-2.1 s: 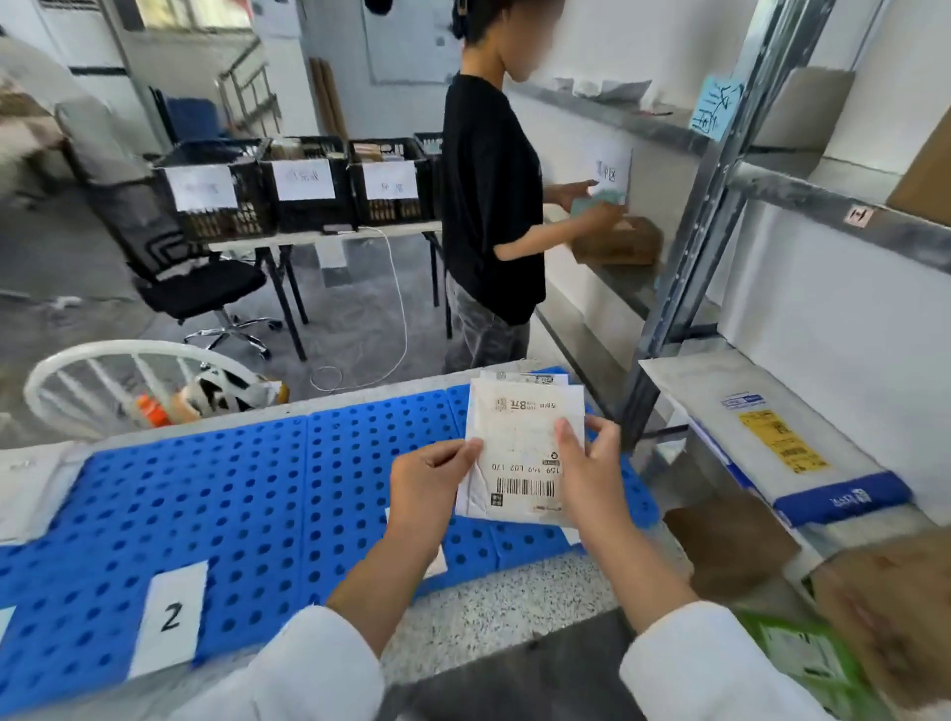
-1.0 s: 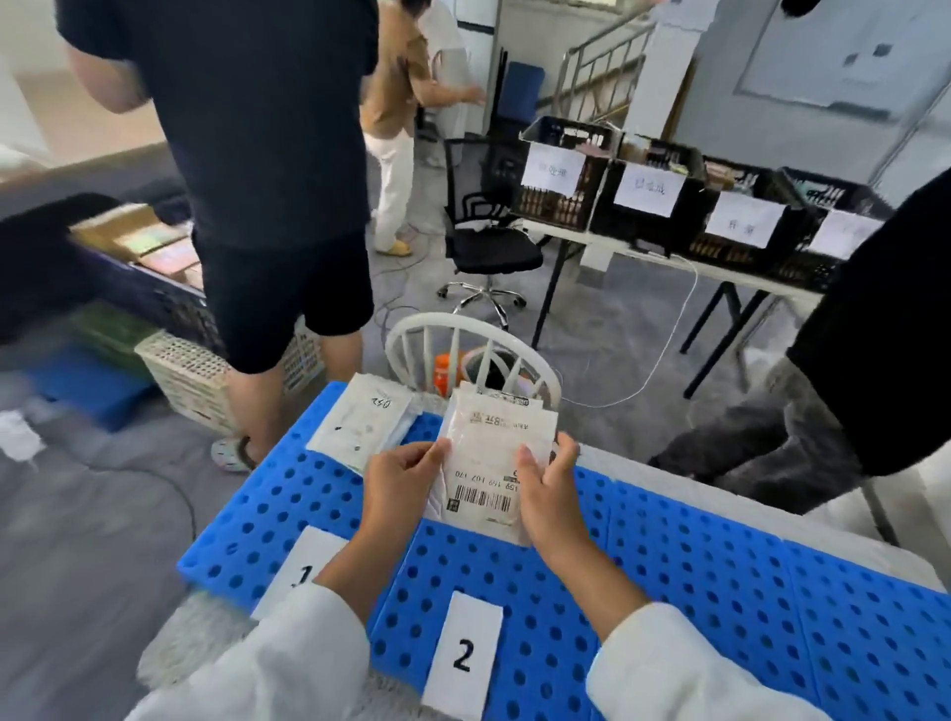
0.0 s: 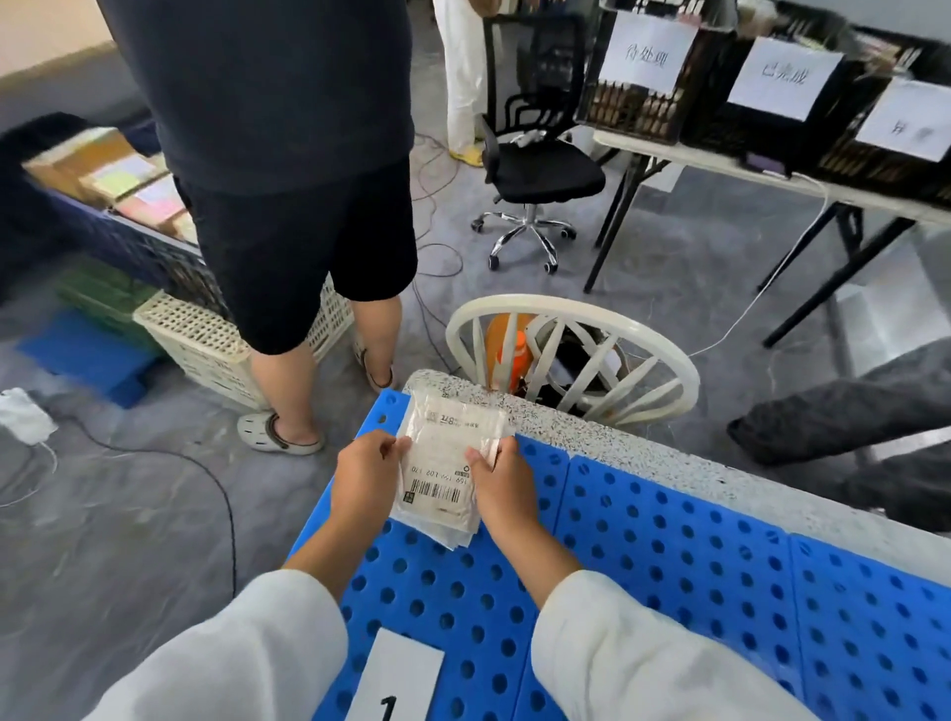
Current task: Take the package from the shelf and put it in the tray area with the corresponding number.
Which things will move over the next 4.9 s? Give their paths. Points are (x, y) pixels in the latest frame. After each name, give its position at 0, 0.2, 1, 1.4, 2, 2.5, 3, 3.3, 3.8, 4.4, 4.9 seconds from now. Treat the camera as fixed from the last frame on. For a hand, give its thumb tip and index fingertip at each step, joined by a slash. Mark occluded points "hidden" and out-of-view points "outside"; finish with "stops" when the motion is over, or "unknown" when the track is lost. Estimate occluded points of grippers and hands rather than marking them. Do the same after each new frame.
small white mailer bundle with barcode: (444, 461) (440, 461) (473, 643) stops
left hand: (400, 435)/(398, 462) (400, 424)/(391, 444) (901, 551)/(897, 371) unknown
right hand: (470, 446)/(484, 451) (449, 452)/(490, 441) outside unknown

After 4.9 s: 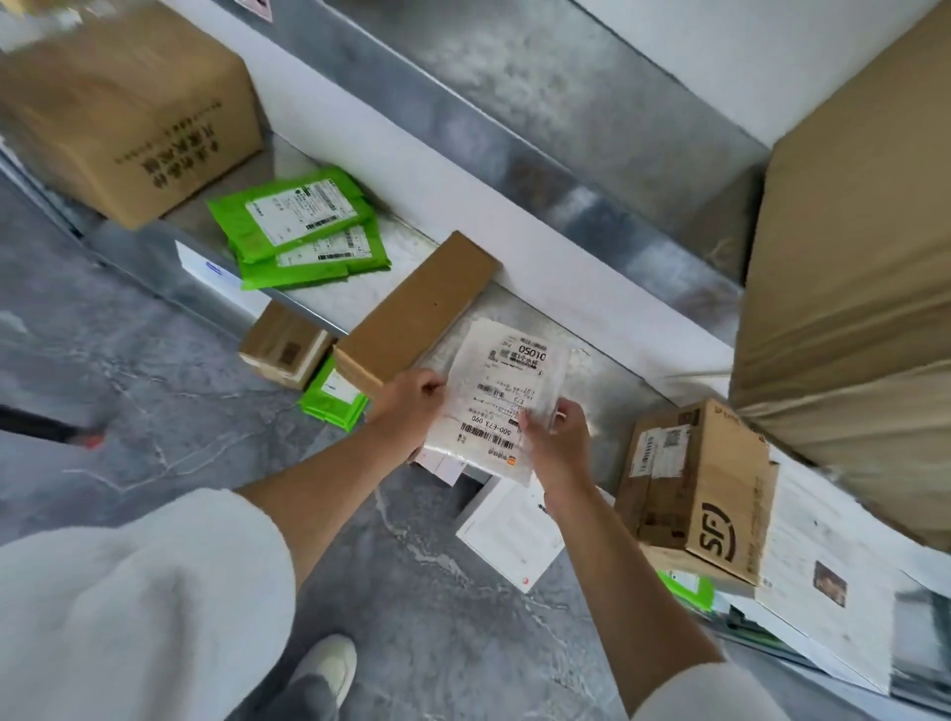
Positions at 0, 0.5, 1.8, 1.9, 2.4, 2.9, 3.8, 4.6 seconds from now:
small white mailer bundle marked 31050: (498, 398) (90, 555) hidden hidden hidden hidden hidden hidden
left hand: (442, 388)/(447, 384) outside unknown
right hand: (523, 414)/(540, 405) (214, 547)/(286, 497) unknown

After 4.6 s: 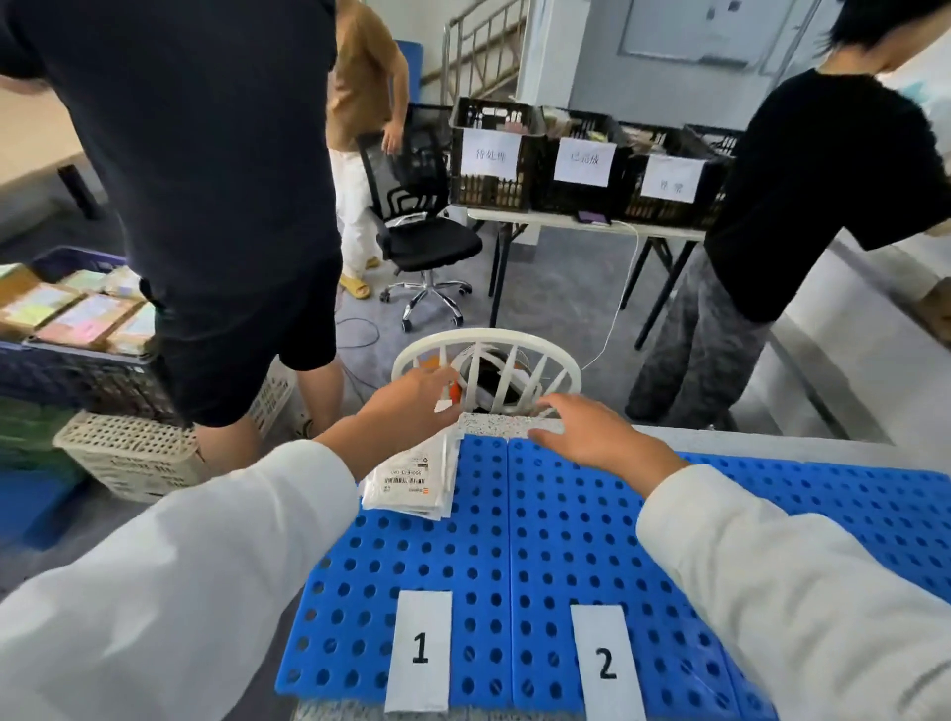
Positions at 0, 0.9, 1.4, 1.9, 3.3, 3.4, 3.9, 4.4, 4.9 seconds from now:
left hand: (462, 404)/(459, 379) outside unknown

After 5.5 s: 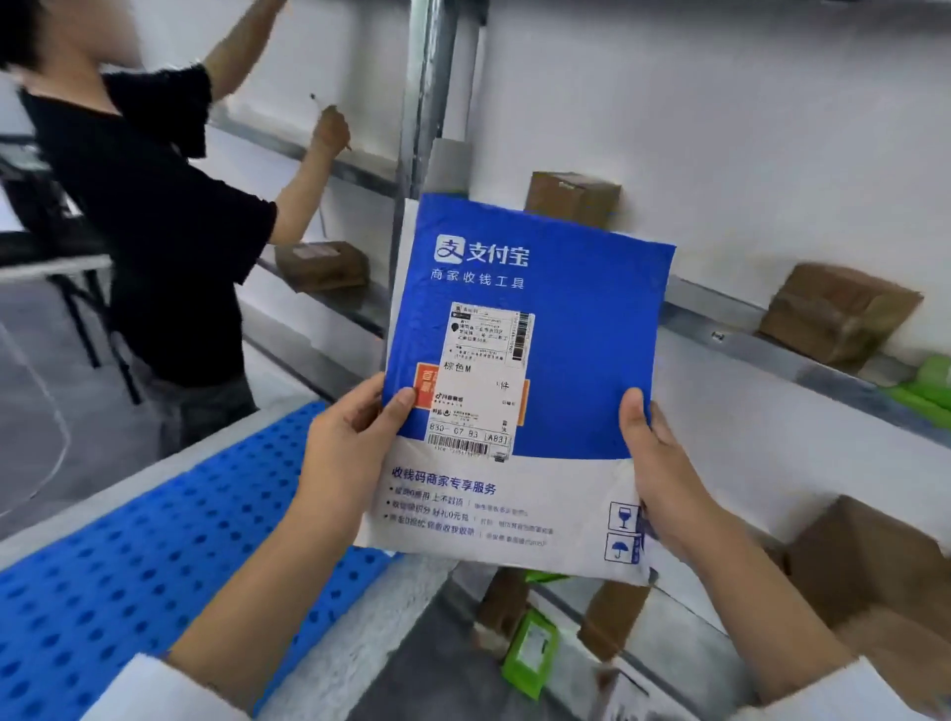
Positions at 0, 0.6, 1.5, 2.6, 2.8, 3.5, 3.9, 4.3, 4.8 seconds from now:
blue Alipay mailer with white label: (517, 387) outside outside outside outside outside hidden hidden hidden
left hand: (408, 393)/(419, 377) outside outside outside outside outside (338, 467)/(320, 401) (539, 476)/(520, 413) (774, 453)/(762, 389)
right hand: (629, 383)/(609, 385) (308, 664)/(298, 635) outside outside outside (13, 542)/(69, 480) (395, 463)/(423, 424) (583, 470)/(593, 436) (830, 469)/(853, 446)

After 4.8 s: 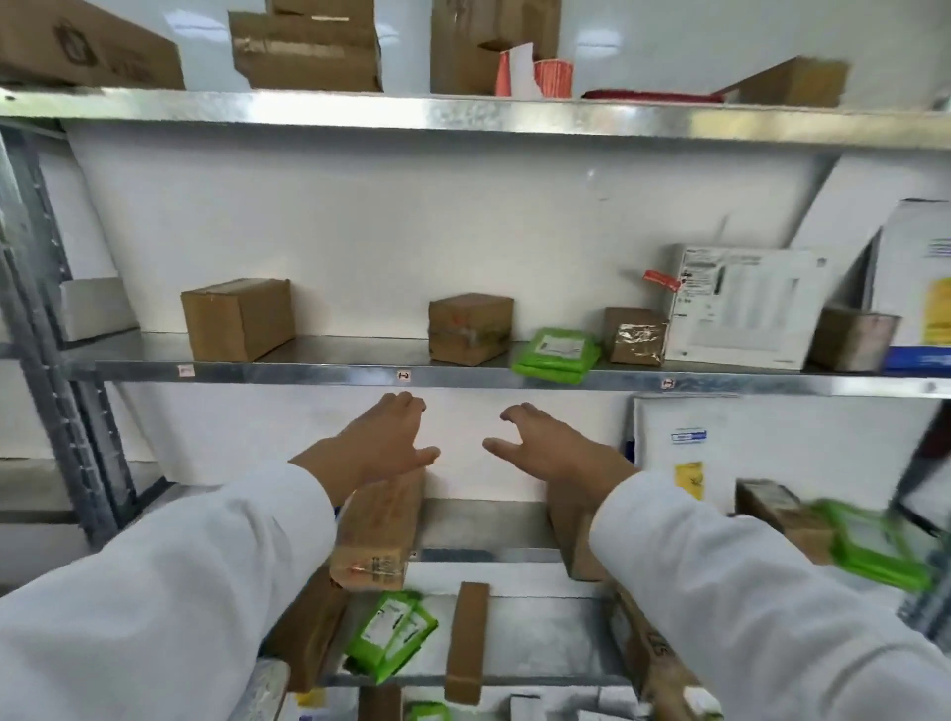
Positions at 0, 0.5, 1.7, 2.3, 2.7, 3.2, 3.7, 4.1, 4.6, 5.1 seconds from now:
white Alipay mailer with yellow label: (917, 290) (917, 290) (917, 290) (917, 290) (917, 290) (917, 290) (927, 292) (912, 292) outside outside
left hand: (447, 446)/(430, 401) (558, 447)/(552, 404) outside/(926, 403) outside outside outside/(946, 302) (925, 289)/(898, 271) (910, 289)/(872, 282) outside/(930, 267) outside
right hand: (485, 439)/(504, 414) (610, 454)/(638, 440) outside outside outside outside outside outside outside outside

